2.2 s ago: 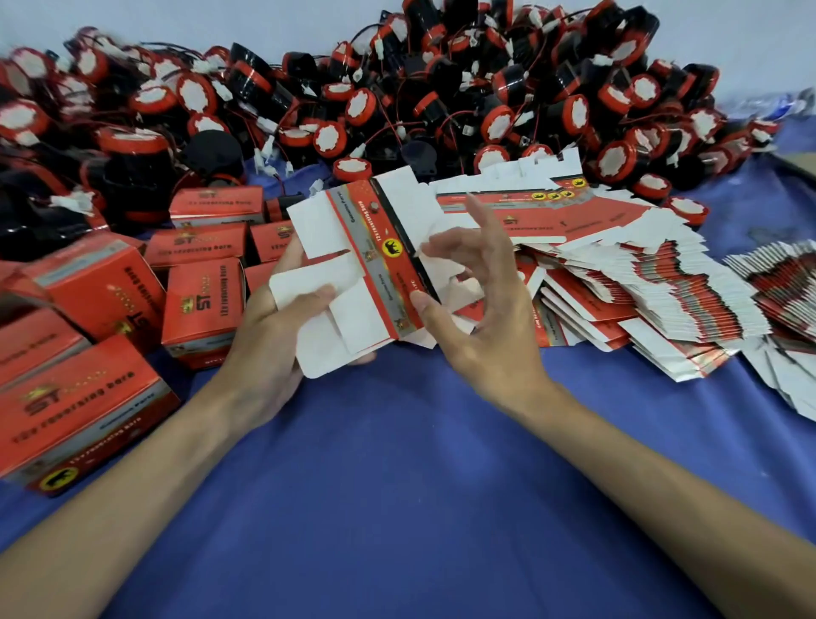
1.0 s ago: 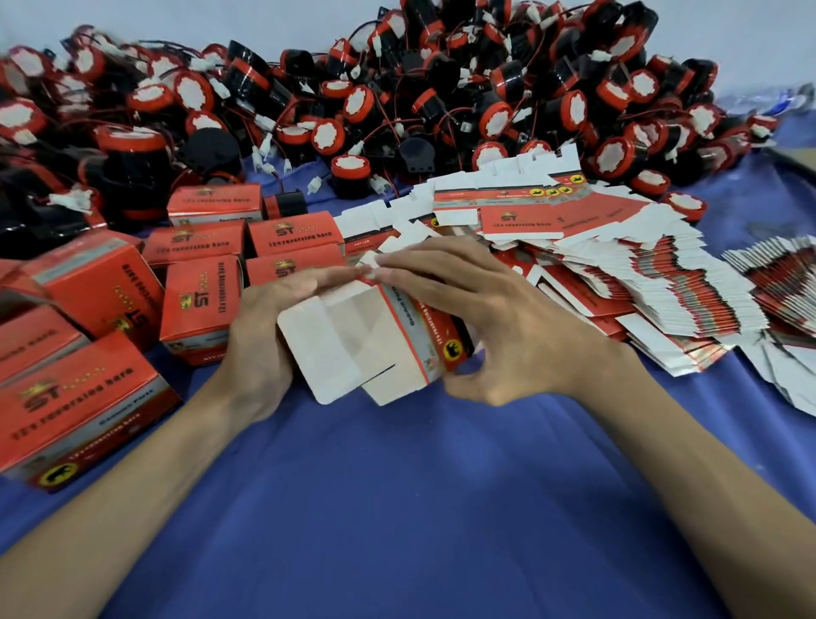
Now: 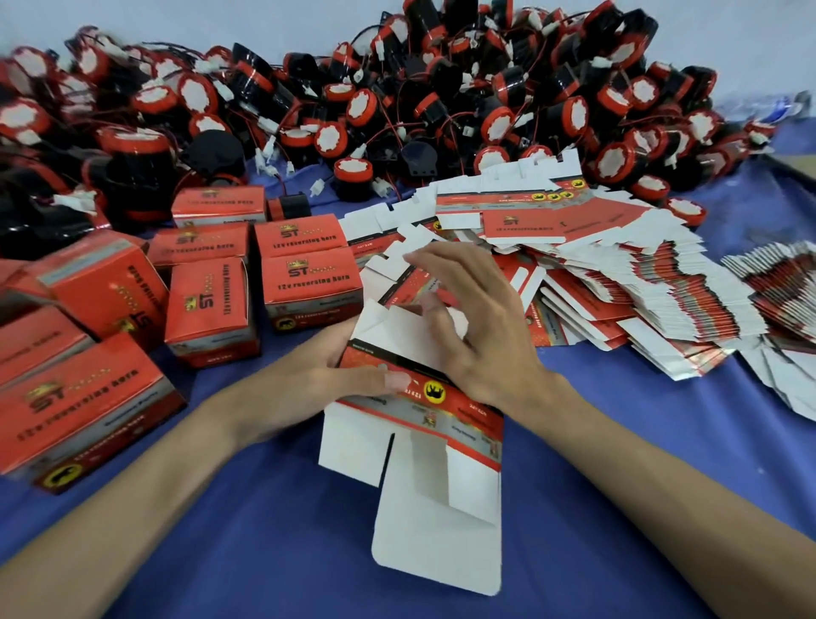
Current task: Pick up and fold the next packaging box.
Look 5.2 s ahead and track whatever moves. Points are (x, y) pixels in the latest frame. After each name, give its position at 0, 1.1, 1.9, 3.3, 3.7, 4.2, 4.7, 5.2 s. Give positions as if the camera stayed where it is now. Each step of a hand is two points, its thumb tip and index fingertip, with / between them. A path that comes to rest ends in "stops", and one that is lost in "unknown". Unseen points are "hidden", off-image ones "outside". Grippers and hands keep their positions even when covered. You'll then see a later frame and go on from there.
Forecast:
red and white packaging box: (421, 396) (390, 321) (396, 329) (391, 349) (388, 343) (400, 318) (396, 305) (395, 303)
left hand: (418, 391)/(431, 333) (361, 283)/(344, 257) (360, 282)/(381, 252) (355, 284)/(375, 321) (357, 276)/(381, 314) (363, 279)/(404, 294) (413, 365)/(363, 233) (407, 371)/(382, 284)
right hand: (431, 284)/(415, 256) (409, 296)/(425, 258) (422, 275)/(409, 230) (404, 289)/(408, 317) (406, 285)/(396, 317) (407, 299)/(407, 229) (442, 276)/(448, 224) (422, 225)/(390, 213)

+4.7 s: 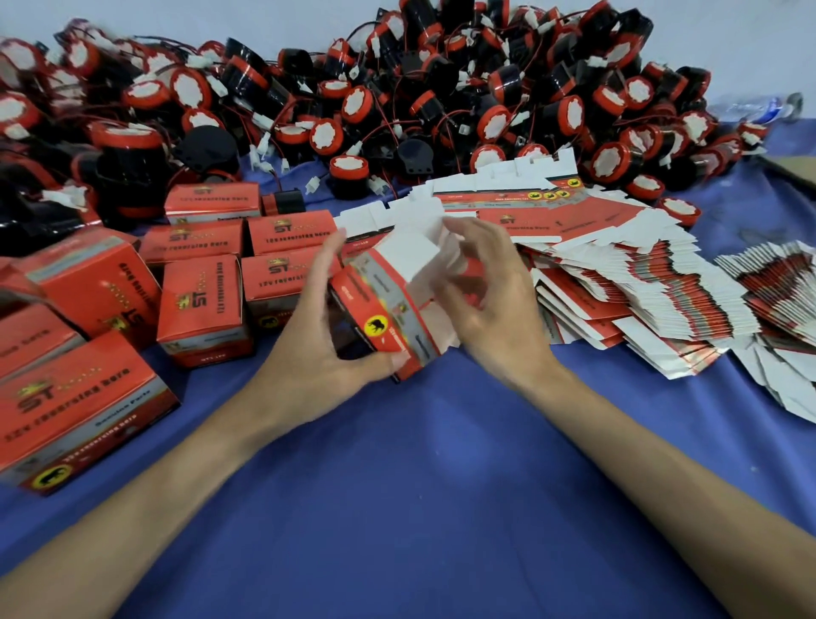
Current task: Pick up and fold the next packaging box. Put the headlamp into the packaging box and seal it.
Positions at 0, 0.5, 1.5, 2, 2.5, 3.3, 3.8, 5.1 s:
red and white packaging box: (393, 304) (392, 301) (383, 306) (387, 313) (393, 318) (399, 331) (412, 332) (412, 339)
red and black headlamp with wire: (348, 176) (348, 176) (417, 143) (465, 275) (499, 270) (385, 312) (398, 332) (402, 339)
left hand: (409, 364)/(359, 231) (404, 370)/(378, 282) (388, 359)/(371, 268) (404, 373)/(375, 281) (399, 371)/(376, 279) (409, 386)/(394, 292) (405, 388)/(392, 301) (416, 391)/(402, 306)
right hand: (439, 275)/(445, 222) (418, 223)/(386, 210) (371, 149)/(408, 133) (407, 301)/(471, 220) (434, 254)/(492, 209) (375, 339)/(378, 285) (488, 206)/(527, 139) (460, 289)/(426, 290)

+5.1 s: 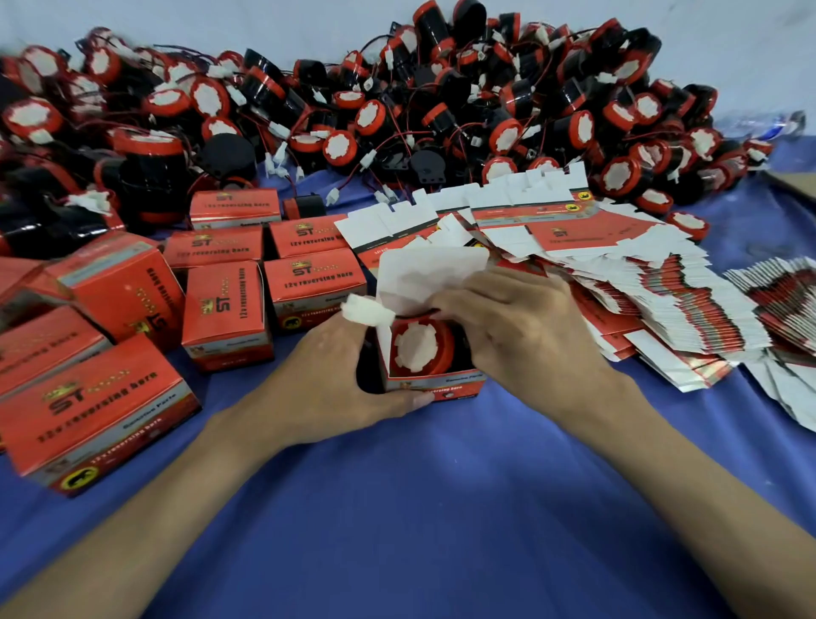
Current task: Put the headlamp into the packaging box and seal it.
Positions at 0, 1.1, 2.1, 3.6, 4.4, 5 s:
left hand: (436, 399)/(420, 314) (435, 401)/(416, 319) (427, 399)/(418, 319) (434, 395)/(423, 323) (434, 385)/(393, 247) (426, 358)/(433, 322)
right hand: (479, 299)/(446, 300) (456, 310)/(440, 319) (392, 355)/(404, 317) (412, 310)/(401, 278) (462, 288)/(447, 275) (438, 307)/(470, 222)

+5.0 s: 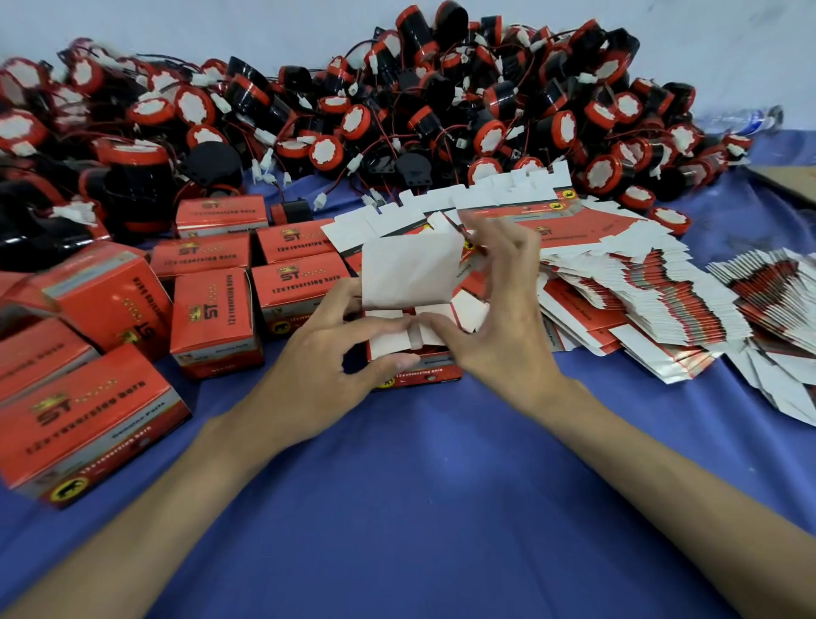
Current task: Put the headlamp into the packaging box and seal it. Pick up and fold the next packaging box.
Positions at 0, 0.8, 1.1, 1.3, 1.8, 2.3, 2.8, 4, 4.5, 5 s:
red and white packaging box: (413, 334) (405, 336) (399, 340) (397, 342) (409, 345) (414, 351) (311, 332) (276, 337) stops
red and white packaging box: hidden (428, 264) (428, 264) (428, 264) (428, 264) (428, 264) (439, 267) (448, 348) (447, 364) (433, 371)
left hand: (414, 358)/(421, 322) (396, 334)/(399, 283) (379, 327)/(392, 288) (382, 335)/(388, 296) (403, 353)/(411, 304) (416, 375)/(427, 317) (334, 344)/(321, 317) (400, 336)/(422, 324) (428, 375)/(439, 347) (397, 353)/(423, 351)
right hand: (425, 308)/(453, 223) (427, 315)/(424, 280) (429, 329)/(420, 291) (428, 334)/(416, 305) (424, 349)/(411, 316) (446, 322)/(463, 255) (460, 305)/(453, 273) (475, 271)/(461, 281) (461, 282)/(452, 285) (429, 435)/(398, 280)

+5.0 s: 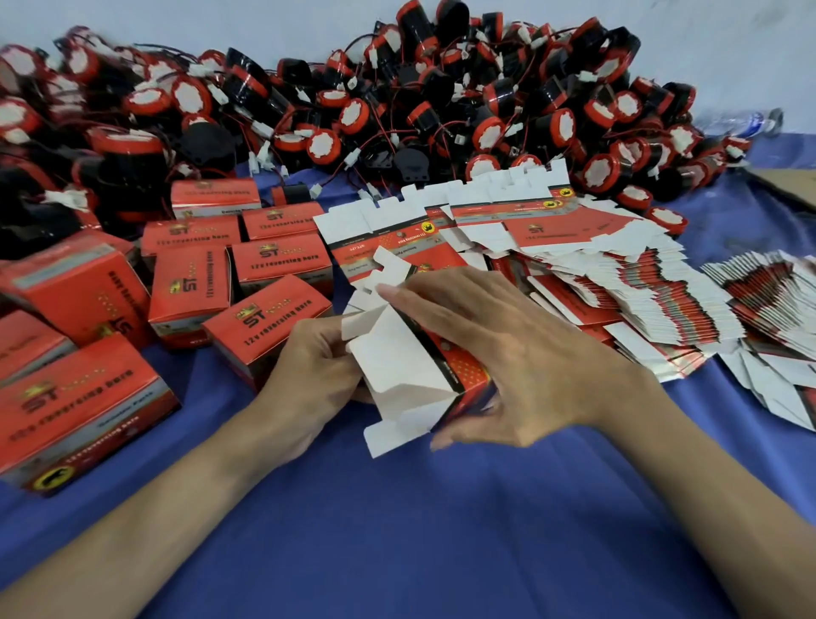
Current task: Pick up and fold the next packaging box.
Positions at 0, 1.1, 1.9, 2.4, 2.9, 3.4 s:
red and white packaging box: (421, 364) (423, 331) (418, 348) (423, 374) (412, 379) (389, 332)
left hand: (388, 348)/(413, 345) (391, 315)/(402, 274) (411, 325)/(406, 258) unknown
right hand: (418, 429)/(390, 273) (394, 351)/(417, 238) (423, 322)/(405, 259) (412, 325)/(394, 266) (379, 364)/(349, 326) (387, 374)/(392, 386)

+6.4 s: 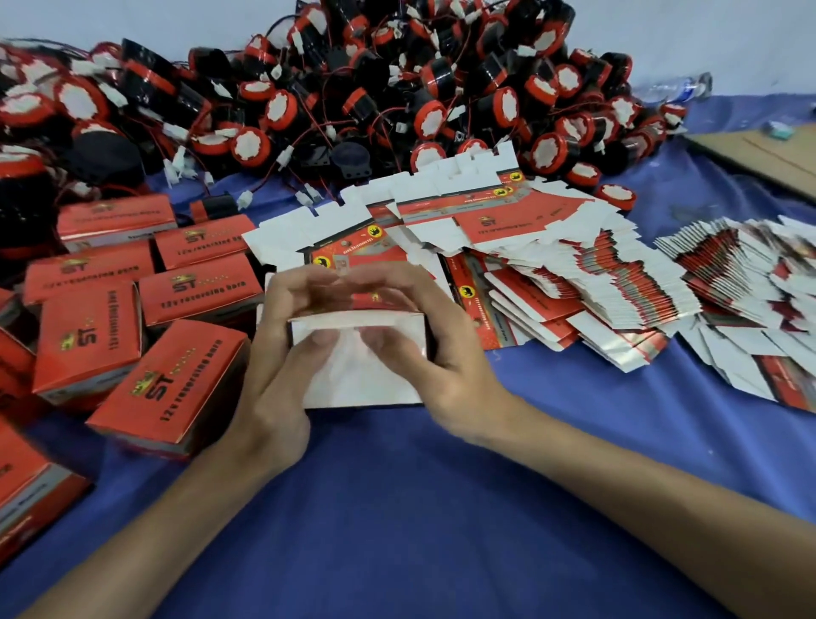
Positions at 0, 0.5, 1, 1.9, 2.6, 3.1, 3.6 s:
red and white packaging box: (360, 347) (378, 360) (371, 363) (369, 359) (369, 347) (353, 327) (354, 324)
left hand: (331, 322)/(350, 283) (355, 341)/(368, 287) (329, 337)/(365, 289) (374, 340)/(366, 279) (364, 321)/(358, 265) (340, 336)/(321, 286) (336, 321)/(330, 280)
right hand: (370, 317)/(345, 279) (386, 330)/(347, 314) (380, 359)/(351, 304) (377, 338)/(354, 290) (363, 349)/(346, 280) (401, 158)/(384, 158) (320, 189)/(331, 158)

